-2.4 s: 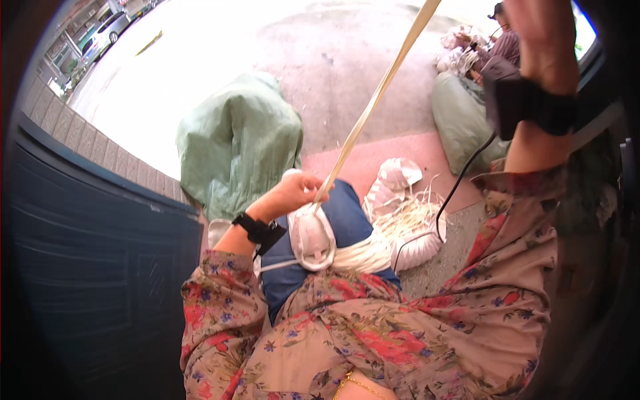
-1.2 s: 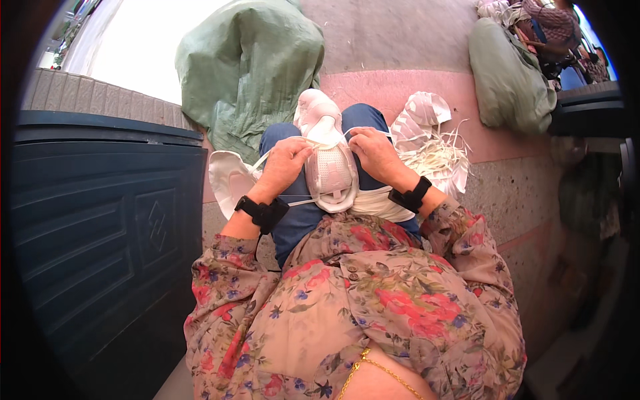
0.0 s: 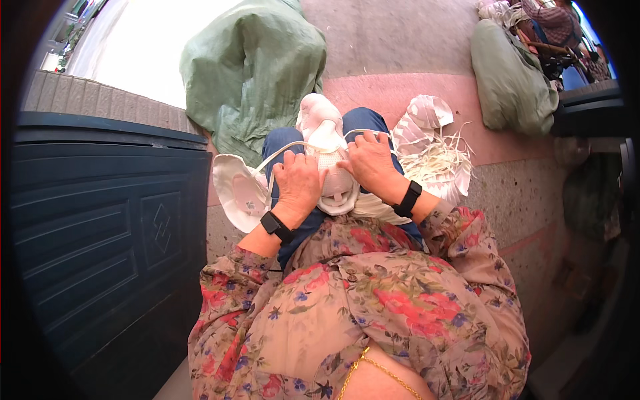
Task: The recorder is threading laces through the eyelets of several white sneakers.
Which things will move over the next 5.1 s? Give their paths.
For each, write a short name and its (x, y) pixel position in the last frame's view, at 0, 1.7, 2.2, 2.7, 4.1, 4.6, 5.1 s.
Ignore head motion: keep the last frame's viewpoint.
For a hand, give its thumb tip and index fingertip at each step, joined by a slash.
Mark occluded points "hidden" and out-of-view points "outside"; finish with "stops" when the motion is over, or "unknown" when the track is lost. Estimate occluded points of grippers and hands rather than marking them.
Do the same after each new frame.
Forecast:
flat white shoelace: (326, 149) (416, 142) (357, 155) (356, 157) (357, 150) (380, 105) (406, 94)
left hand: (320, 171)/(310, 165) (319, 131)/(322, 118) (312, 160)/(312, 144) (306, 149)/(304, 148) (306, 154)/(307, 141) (308, 144)/(313, 136) (303, 105)/(308, 114)
right hand: (346, 160)/(354, 153) (611, 123)/(609, 139) (338, 197)/(340, 193) (335, 191)/(338, 190) (326, 164)/(329, 163) unknown

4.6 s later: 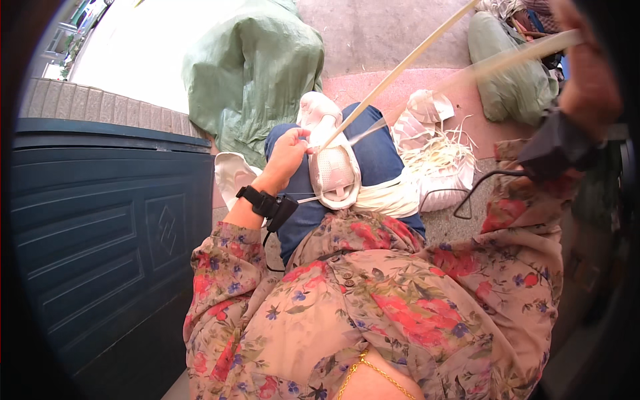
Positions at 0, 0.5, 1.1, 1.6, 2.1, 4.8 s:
flat white shoelace: (375, 98) (398, 83) (328, 152) (320, 149) (323, 149) (351, 145)
left hand: (305, 140)/(310, 132) (296, 99)/(301, 108) (259, 140)/(263, 148) (302, 166)/(304, 169) (309, 161)/(306, 162) (335, 144)/(332, 135)

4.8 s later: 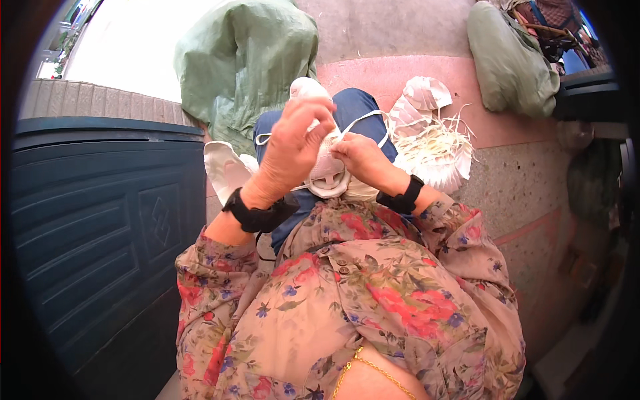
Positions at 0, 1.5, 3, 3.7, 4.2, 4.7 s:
white sneaker: (324, 148) (313, 138) (316, 140) (317, 146) (316, 136) (316, 141)
flat white shoelace: (342, 134) (322, 146) (321, 144) (302, 140) (326, 142) (321, 145)
left hand: (323, 135)/(320, 126) (306, 141)/(307, 143) (302, 152)/(302, 154) (323, 150)/(316, 148) (322, 145)/(318, 145) (240, 131)/(247, 130)
right hand: (338, 155)/(338, 151) (331, 150)/(324, 137) (329, 129)/(326, 129) (304, 140)/(301, 136) (340, 150)/(340, 146) (415, 134)/(416, 133)

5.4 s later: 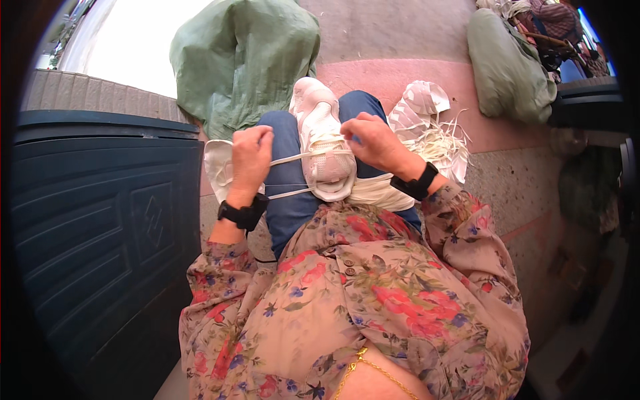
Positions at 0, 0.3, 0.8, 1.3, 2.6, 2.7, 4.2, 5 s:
flat white shoelace: (320, 151) (321, 144) (343, 146) (335, 142) (327, 149) stops
left hand: (265, 135)/(265, 131) (306, 145)/(305, 142) (335, 143)/(333, 142) (327, 139)/(325, 136) (316, 155)/(319, 148) (317, 153)/(319, 146) (312, 146)/(304, 148) (302, 137)/(300, 134)
right hand: (354, 141)/(350, 134) (343, 144)/(334, 138) (350, 139)/(350, 128) (343, 138)/(341, 129) (331, 149)/(328, 145) (331, 149)/(327, 146) (350, 154)/(356, 155) (352, 155)/(358, 154)

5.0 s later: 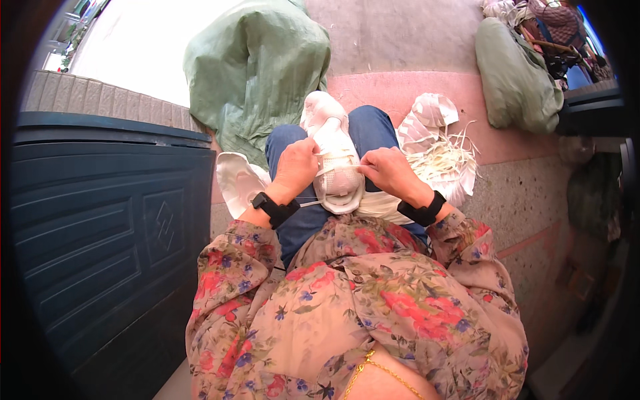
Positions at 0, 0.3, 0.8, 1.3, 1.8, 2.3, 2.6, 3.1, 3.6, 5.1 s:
left hand: (312, 151)/(310, 147) (315, 155)/(310, 157) (305, 165)/(301, 169) (320, 161)/(314, 165) (284, 155)/(281, 159) (318, 157)/(310, 163) (308, 158)/(308, 154) (326, 165)/(320, 163) (318, 163)/(316, 156) (316, 158)/(310, 158)
right hand: (360, 169)/(367, 167) (362, 169)/(366, 166) (359, 170)/(366, 169) (393, 160)/(399, 161) (384, 161)/(386, 159) (362, 160)/(360, 155) (357, 164)/(362, 166) (364, 162)/(372, 163) (365, 162)/(369, 166) (358, 171)/(359, 163)

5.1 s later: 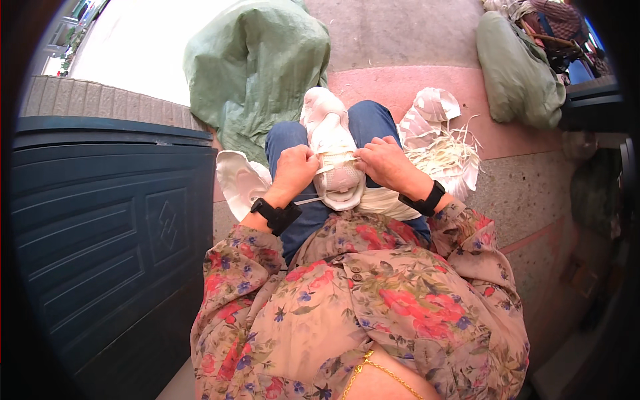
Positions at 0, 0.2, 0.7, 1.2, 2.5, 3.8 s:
flat white shoelace: (336, 161) (335, 160) (336, 162) (345, 156) (332, 158) (321, 165)
left hand: (317, 156)/(311, 156) (314, 155)/(309, 157) (316, 156)/(310, 160) (320, 158)/(315, 161) (268, 138)/(276, 138) (199, 118)/(206, 114)
right hand: (359, 167)/(360, 160) (357, 162)/(364, 161) (356, 161)/(363, 163) (388, 155)/(389, 155) (391, 105)/(375, 99) (366, 159)/(366, 162)

